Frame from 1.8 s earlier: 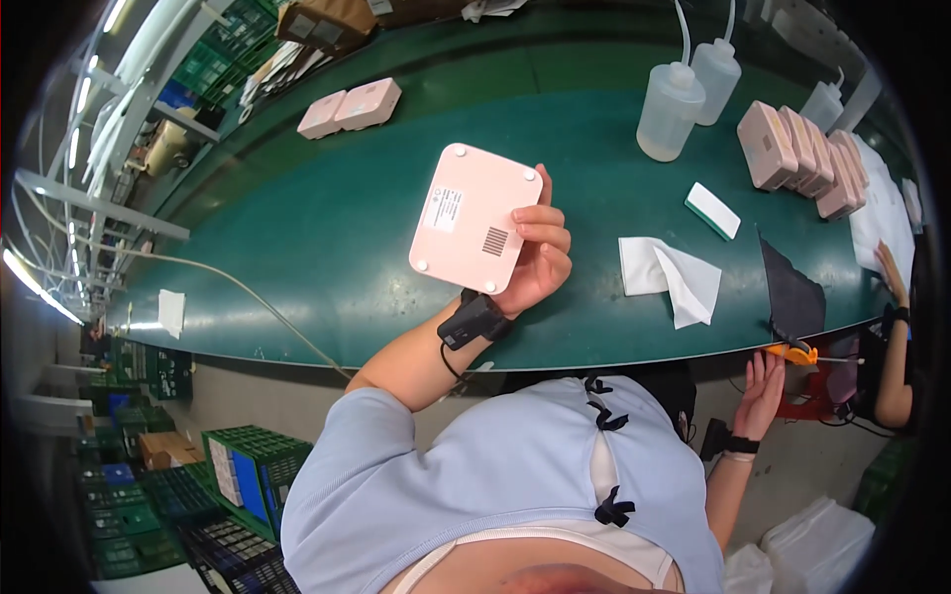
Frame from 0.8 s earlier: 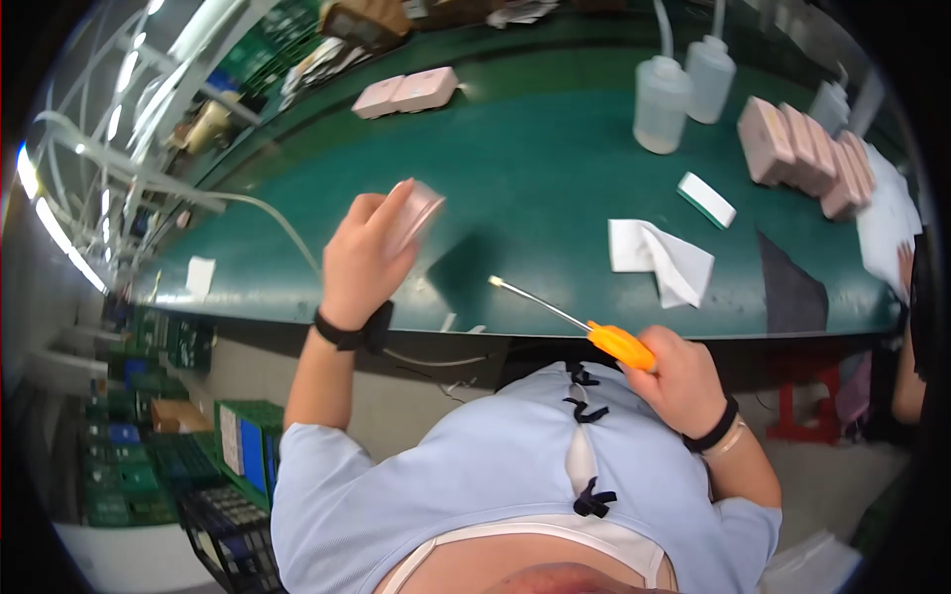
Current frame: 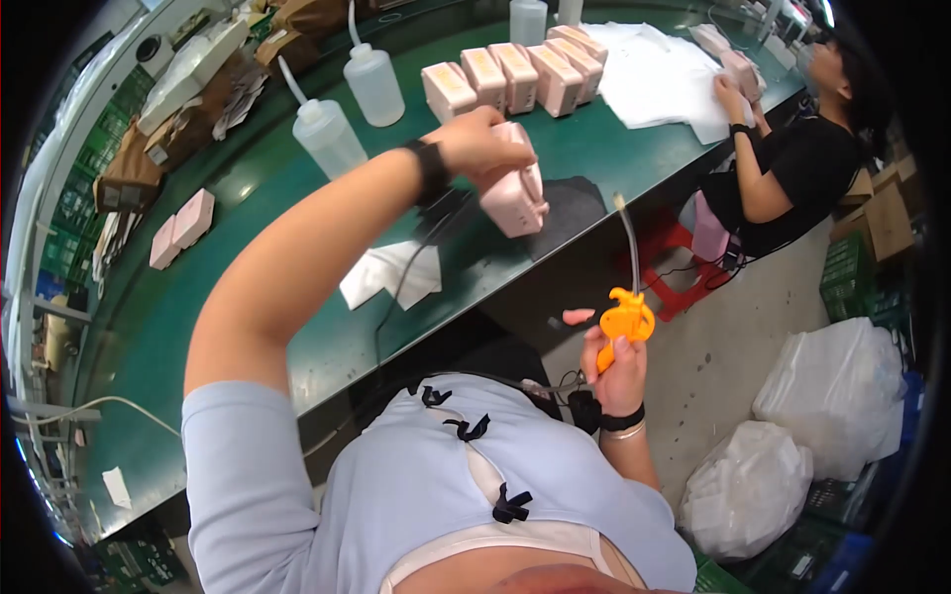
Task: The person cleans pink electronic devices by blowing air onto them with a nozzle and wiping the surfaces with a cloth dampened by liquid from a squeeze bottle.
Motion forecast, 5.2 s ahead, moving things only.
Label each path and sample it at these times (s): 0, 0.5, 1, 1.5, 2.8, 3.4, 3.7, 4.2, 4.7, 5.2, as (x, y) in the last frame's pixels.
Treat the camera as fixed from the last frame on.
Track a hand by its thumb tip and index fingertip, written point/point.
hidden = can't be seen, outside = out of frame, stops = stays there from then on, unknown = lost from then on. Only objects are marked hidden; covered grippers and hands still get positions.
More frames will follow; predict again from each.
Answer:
pink record-player-shaped device: (513, 183) (561, 143) stops
pink record-player-shaped device: (193, 217) (193, 217) (221, 194) (206, 199) (206, 454) (184, 447) (213, 418) (369, 245) (517, 125) (521, 141)
pink record-player-shaped device: (165, 244) (165, 244) (165, 244) (165, 244) (165, 244) (165, 244) (165, 244) (165, 244) (165, 244) (272, 133)
orange air blow gun: (626, 322) (605, 311) (524, 295) (489, 296) (321, 405) (348, 395) (379, 353) (553, 297) (604, 309) (546, 303)
left hand: (528, 158)/(502, 131) (530, 151)/(491, 163) (232, 207)/(216, 175) (217, 225)/(196, 167) (198, 489)/(204, 441) (202, 458)/(164, 480) (224, 450)/(223, 451) (365, 290)/(343, 232) (528, 177)/(540, 131) (264, 175)/(250, 132)
right hand: (624, 337)/(592, 334) (597, 325)/(577, 328) (526, 305)/(519, 316) (485, 316)/(483, 321) (343, 419)/(354, 385) (366, 402)/(373, 375) (396, 389)/(410, 367) (544, 317)/(523, 322) (595, 323)/(575, 329) (546, 317)/(530, 310)

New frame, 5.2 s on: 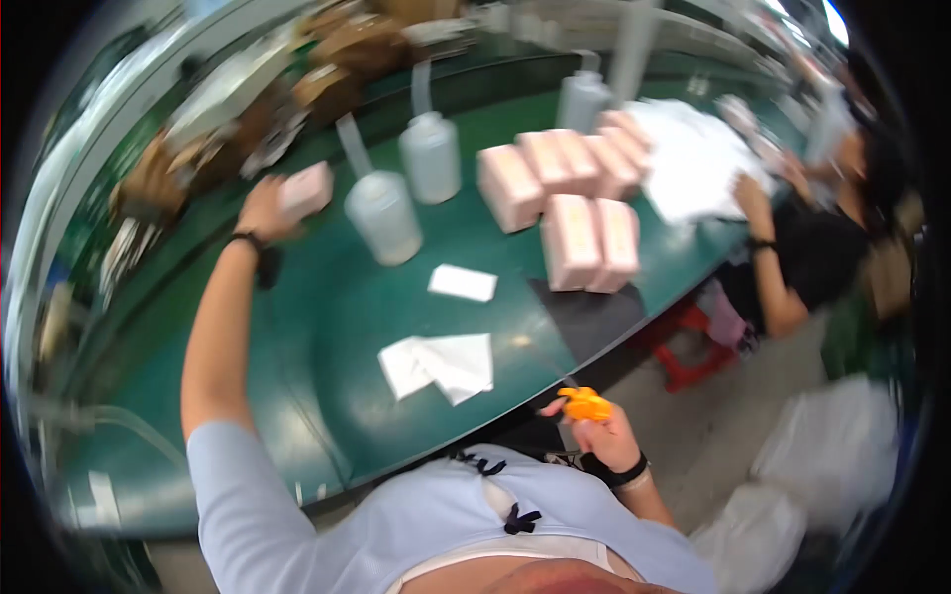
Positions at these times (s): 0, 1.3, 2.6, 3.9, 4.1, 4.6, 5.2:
pink record-player-shaped device: (305, 192) (251, 407) (205, 454) (254, 475) (265, 476) (281, 468) (288, 466)
orange air blow gun: (585, 404) (409, 470) (393, 490) (593, 381) (591, 376) (566, 390) (566, 390)
white wiping cloth: (440, 365) (440, 365) (440, 365) (440, 365) (440, 365) (440, 365) (398, 384)
left hand: (291, 234)/(278, 184) (239, 450)/(188, 418) (212, 507)/(191, 457) (271, 534)/(243, 443) (291, 539)/(258, 442) (279, 533)/(277, 425) (263, 526)/(291, 427)
right hand: (584, 416)/(567, 407) (444, 466)/(462, 447) (432, 492)/(446, 468) (574, 393)/(569, 374) (583, 374)/(580, 360) (539, 429)/(535, 418) (430, 383)/(427, 370)

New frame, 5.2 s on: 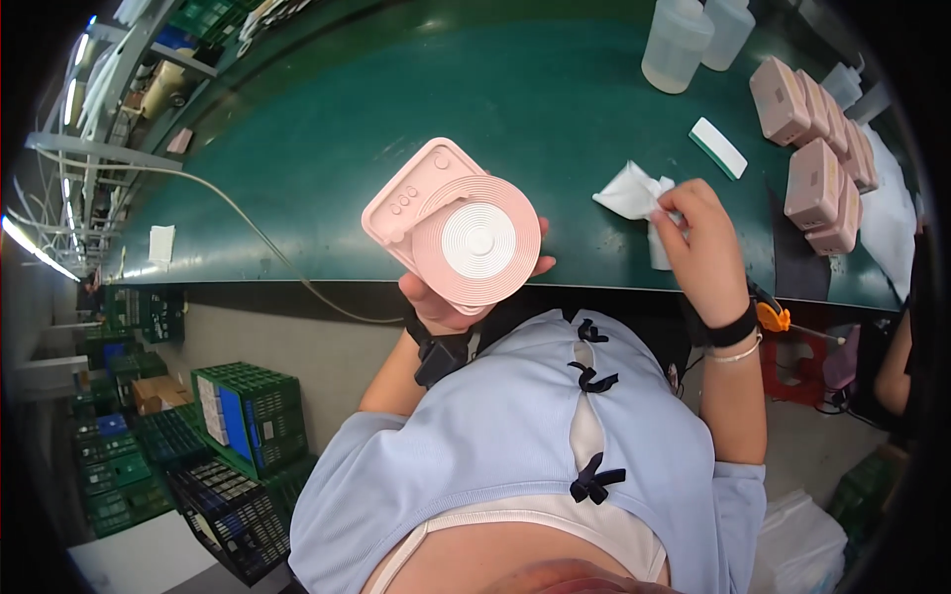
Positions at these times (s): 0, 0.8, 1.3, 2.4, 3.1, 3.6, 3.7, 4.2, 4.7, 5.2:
pink record-player-shaped device: (840, 220) (840, 220) (840, 220) (840, 220) (840, 220) (852, 229) (860, 234) stops
pink record-player-shaped device: (813, 184) (813, 184) (813, 184) (813, 184) (818, 184) (830, 195) (839, 202) (846, 225) stops
pink record-player-shaped device: (450, 226) (464, 218) (481, 232) (857, 328) (886, 239) stops
white wiping cloth: (639, 200) (550, 226) (547, 249) (802, 392) (841, 303) (829, 285) (836, 285) (845, 432) (659, 218) (663, 237)
left hand: (395, 283)/(490, 179) (432, 285)/(507, 198) (433, 281)/(509, 207) (752, 296)/(832, 256) (792, 227)/(820, 169) (817, 240)/(833, 186) (825, 245)/(840, 193) (753, 268)/(774, 242) (635, 242)/(661, 183) (615, 211)/(621, 197)
right hand: (666, 220)/(669, 206) (539, 295)/(520, 259) (541, 315)/(508, 288) (826, 376)/(854, 341) (858, 262)/(870, 265) (847, 231)/(848, 226) (855, 236)/(854, 230) (869, 442)/(884, 442) (692, 239)/(693, 232) (691, 233)/(700, 222)

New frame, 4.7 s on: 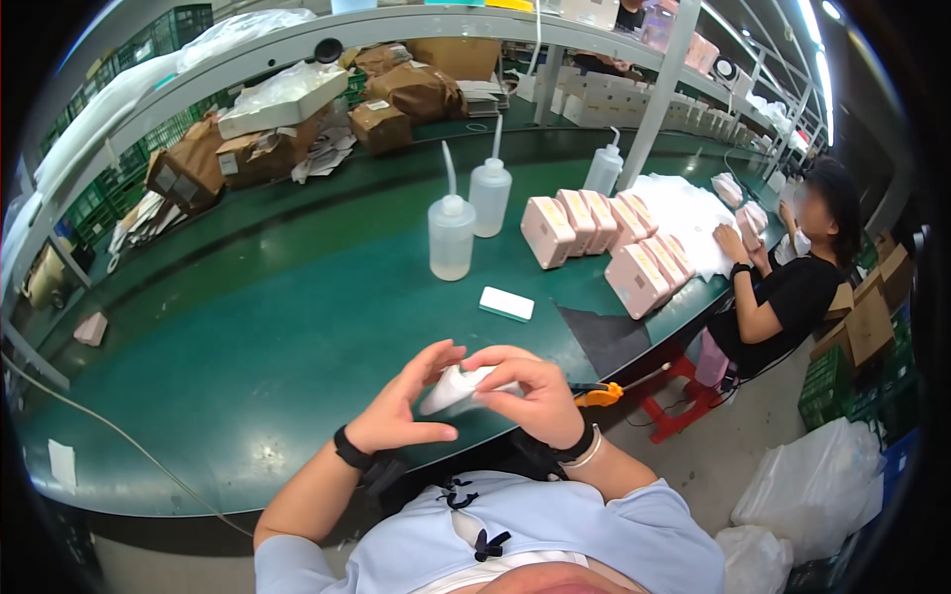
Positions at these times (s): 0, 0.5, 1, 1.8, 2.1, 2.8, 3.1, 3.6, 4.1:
white wiping cloth: (464, 389) (482, 395) (469, 389) (453, 402) (445, 405) (506, 404) (521, 392) (513, 371) (514, 378)
left hand: (457, 412)/(458, 363) (439, 395)/(439, 382) (439, 400)/(440, 392) (434, 386)/(436, 389) (426, 379)/(427, 380) (444, 401)/(447, 399) (439, 395)/(444, 391) (423, 387)/(433, 386) (408, 371)/(421, 372)
right hand: (493, 390)/(490, 386) (502, 381)/(505, 370) (503, 385)/(504, 370) (464, 405)/(460, 401) (465, 416)/(459, 416) (517, 395)/(511, 391) (529, 382)/(525, 372) (523, 367)/(522, 355) (520, 373)/(515, 363)

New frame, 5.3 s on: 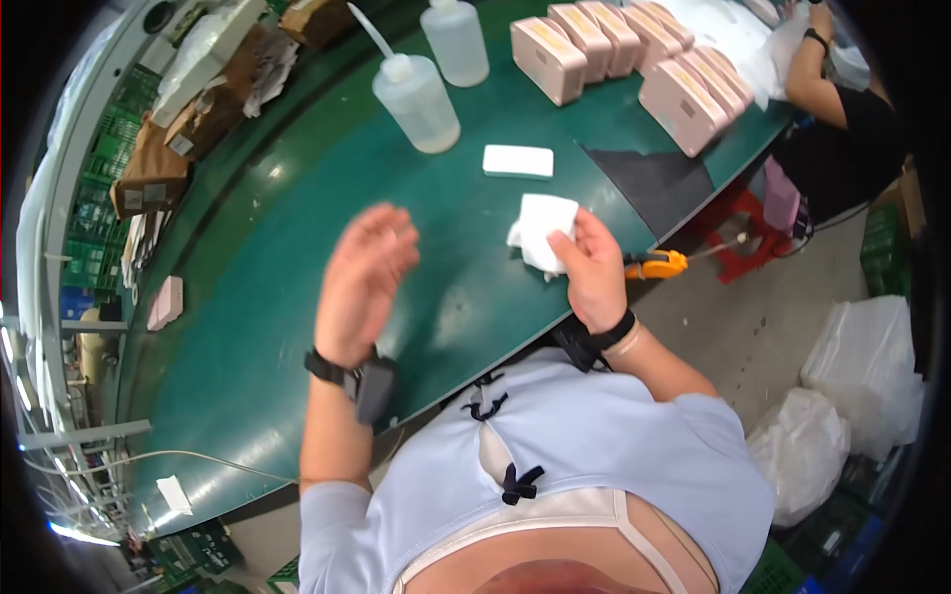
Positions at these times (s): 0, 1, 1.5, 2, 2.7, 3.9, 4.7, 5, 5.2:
pink record-player-shaped device: (171, 294) (171, 294) (171, 294) (171, 294) (171, 294) (171, 294) (194, 237) (194, 287) (196, 345)
white wiping cloth: (542, 230) (545, 229) (561, 223) (538, 246) (525, 261) (539, 263) (511, 275) stops
translucent squeeze bottle: (418, 104) (475, 377) (467, 371) (438, 163) (420, 93) stops
left hand: (390, 232)/(389, 205) (470, 399)/(472, 343) (461, 391)/(467, 345) (455, 197)/(439, 147) (369, 284)/(385, 247) (244, 238)/(224, 229) (223, 227)/(210, 206) (188, 307)/(166, 290) (197, 369)/(171, 356)
right hand: (553, 235)/(551, 207) (551, 244)/(548, 199) (565, 241)/(567, 193) (545, 261)/(541, 230) (527, 270)/(527, 249) (541, 260)/(539, 247) (515, 274)/(520, 265) stops

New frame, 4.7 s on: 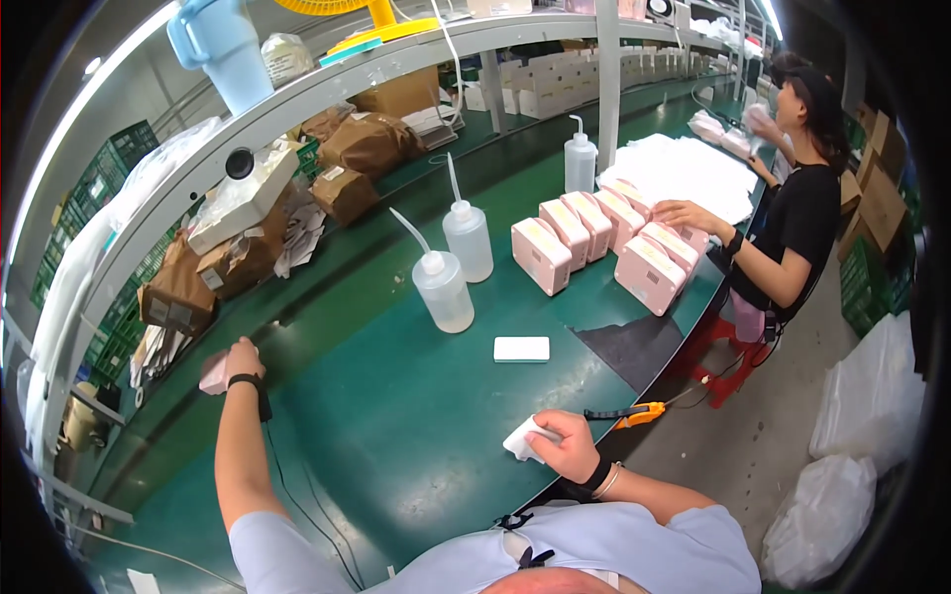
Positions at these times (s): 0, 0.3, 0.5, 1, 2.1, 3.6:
pink record-player-shaped device: (223, 367) (221, 413) (213, 466) (215, 493) hidden (244, 506)
pink record-player-shaped device: (210, 380) (210, 380) (210, 380) (210, 380) (210, 380) (254, 379)
left hand: (252, 367)/(242, 344) (212, 429)/(192, 405) (210, 487)/(184, 465) (219, 503)/(189, 486) (237, 363)/(215, 349) (237, 398)/(250, 378)

